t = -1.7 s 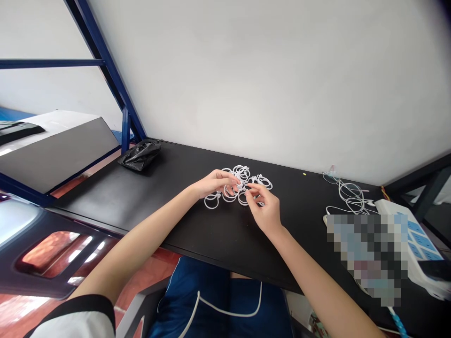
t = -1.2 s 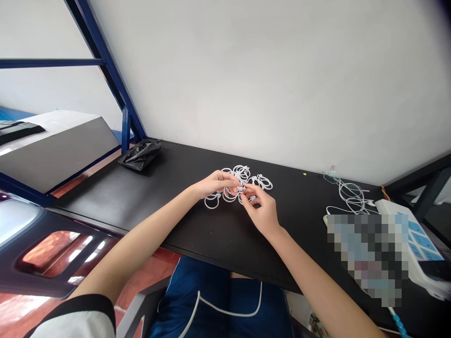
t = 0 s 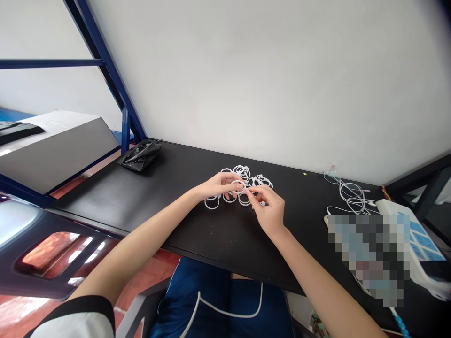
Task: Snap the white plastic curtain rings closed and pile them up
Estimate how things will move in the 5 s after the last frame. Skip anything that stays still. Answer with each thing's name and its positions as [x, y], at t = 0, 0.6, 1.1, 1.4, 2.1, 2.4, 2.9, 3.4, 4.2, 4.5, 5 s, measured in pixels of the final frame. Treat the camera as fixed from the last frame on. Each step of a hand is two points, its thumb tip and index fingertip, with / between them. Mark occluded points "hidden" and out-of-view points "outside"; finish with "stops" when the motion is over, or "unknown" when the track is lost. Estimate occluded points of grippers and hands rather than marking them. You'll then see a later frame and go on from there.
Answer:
white plastic curtain ring: [238, 187] [242, 184] [237, 184] [236, 183] [238, 184] [238, 184] [239, 185] [238, 190] [252, 186] [251, 187] [248, 186]
left hand: [243, 187]/[244, 185] [247, 194]/[248, 182] [247, 191]/[241, 185] [247, 189]/[240, 185] [248, 189]/[243, 186] [249, 190]/[243, 186] [247, 186]/[245, 190] [249, 194]/[245, 193] [253, 201]/[256, 179] [254, 204]/[259, 177] [252, 200]/[255, 177]
right hand: [249, 191]/[248, 193] [257, 187]/[254, 187] [263, 185]/[257, 187] [262, 186]/[256, 188] [260, 187]/[254, 188] [254, 188]/[251, 189] [249, 192]/[249, 200] [253, 197]/[247, 200] [262, 196]/[260, 192] [262, 196]/[259, 189] [265, 197]/[264, 189]

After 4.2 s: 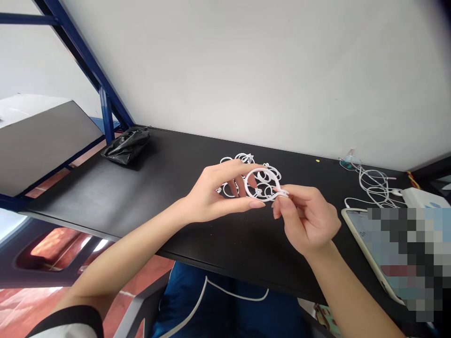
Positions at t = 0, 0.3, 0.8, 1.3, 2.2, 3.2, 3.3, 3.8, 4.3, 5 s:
white plastic curtain ring: [262, 185] [262, 186] [257, 185] [251, 189] [252, 186] [251, 186] [251, 187] [249, 188] [246, 190] [244, 194]
left hand: [265, 210]/[270, 176] [267, 214]/[274, 174] [265, 209]/[269, 174] [261, 208]/[259, 175] [258, 210]/[260, 170] [257, 206]/[261, 167] [254, 205]/[260, 166] [257, 207]/[260, 173] [262, 209]/[258, 180] [260, 209]/[256, 186]
right hand: [276, 198]/[274, 193] [277, 198]/[273, 190] [280, 199]/[282, 190] [276, 195]/[280, 184] [277, 196]/[272, 186] [275, 196]/[268, 191] [274, 196]/[268, 191] [274, 197]/[266, 191] [269, 198]/[263, 194] [268, 200]/[261, 195]

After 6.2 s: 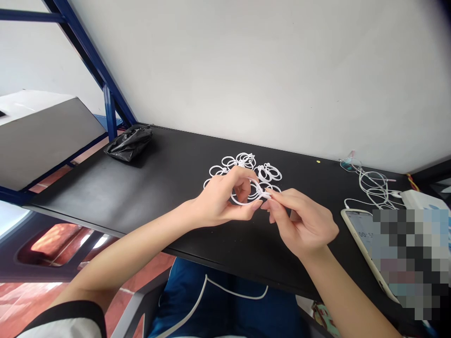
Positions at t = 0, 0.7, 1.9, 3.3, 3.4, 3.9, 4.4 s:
white plastic curtain ring: [246, 192] [247, 192] [249, 193] [266, 202] [267, 204] [267, 202] [226, 149]
left hand: [263, 206]/[258, 186] [263, 205]/[258, 187] [264, 208]/[259, 193] [267, 199]/[263, 214] [267, 200]/[265, 216] [266, 201]/[267, 212] [230, 148]/[231, 144]
right hand: [270, 200]/[265, 195] [270, 201]/[264, 196] [271, 203]/[267, 201] [268, 205]/[267, 201] [269, 206]/[267, 204] [267, 205]/[266, 202] [264, 184]/[263, 179]

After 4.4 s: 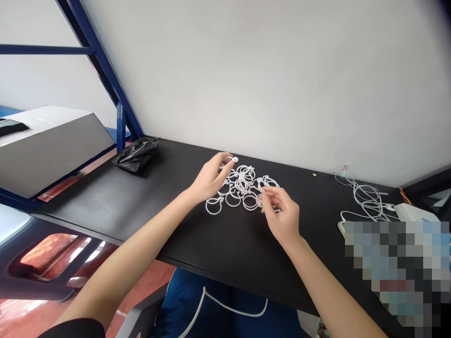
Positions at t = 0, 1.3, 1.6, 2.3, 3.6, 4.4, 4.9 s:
white plastic curtain ring: [228, 163] hidden hidden hidden [195, 170] stops
white plastic curtain ring: hidden [277, 186] [277, 186] [288, 181] [259, 190] [257, 198] [251, 208]
left hand: [232, 162]/[233, 158] [202, 166]/[198, 160] unknown
right hand: [263, 195]/[262, 191] [283, 195]/[281, 196] [286, 194]/[282, 184] [279, 186]/[279, 187] [253, 205]/[257, 184] [264, 204]/[265, 195] [266, 205]/[267, 220]

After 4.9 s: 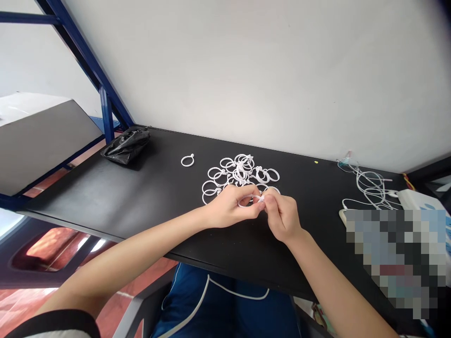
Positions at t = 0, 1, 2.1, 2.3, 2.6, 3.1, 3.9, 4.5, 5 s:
white plastic curtain ring: [249, 200] [250, 200] [249, 198] [250, 196] [251, 193] [248, 196] [246, 199] [245, 199] [241, 185]
left hand: [263, 207]/[253, 208] [267, 204]/[253, 211] [264, 200]/[250, 209] [261, 199]/[251, 209] [256, 184]/[246, 207] [254, 178]/[251, 214] [251, 176]/[252, 217] [254, 180]/[252, 216] [247, 163]/[252, 189]
right hand: [266, 197]/[267, 213] [271, 196]/[269, 213] [266, 196]/[265, 215] [266, 196]/[265, 214] [262, 197]/[259, 205] [259, 200]/[254, 193] [258, 199]/[254, 198] [258, 198]/[253, 195] [267, 189]/[266, 180]

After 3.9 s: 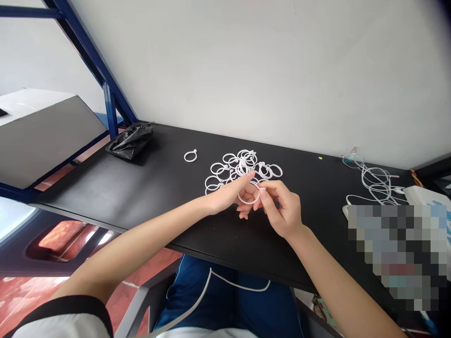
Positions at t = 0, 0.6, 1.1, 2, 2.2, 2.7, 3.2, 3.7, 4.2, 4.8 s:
white plastic curtain ring: [249, 192] [248, 192] [245, 178] [199, 144] [199, 146] [198, 152] [198, 152] [198, 152] [199, 152] hidden
white plastic curtain ring: [276, 171] [276, 171] [276, 171] [278, 168] [283, 163] [276, 174] [277, 174] [275, 177] [277, 171] [282, 178]
left hand: [255, 170]/[255, 211] [258, 174]/[255, 209] [250, 157]/[255, 183] [200, 146]/[199, 146] [202, 149]/[199, 144] [199, 154]/[201, 148] [197, 159]/[199, 145] [195, 158]/[199, 146] [197, 158]/[198, 147] [205, 154]/[205, 136]
right hand: [262, 193]/[257, 191] [261, 192]/[256, 189] [270, 183]/[269, 174] [269, 177]/[269, 173] [280, 172]/[277, 169] [273, 175]/[280, 178] [275, 176]/[276, 172] [272, 177]/[274, 174] [273, 176]/[276, 167] [271, 179]/[278, 186]

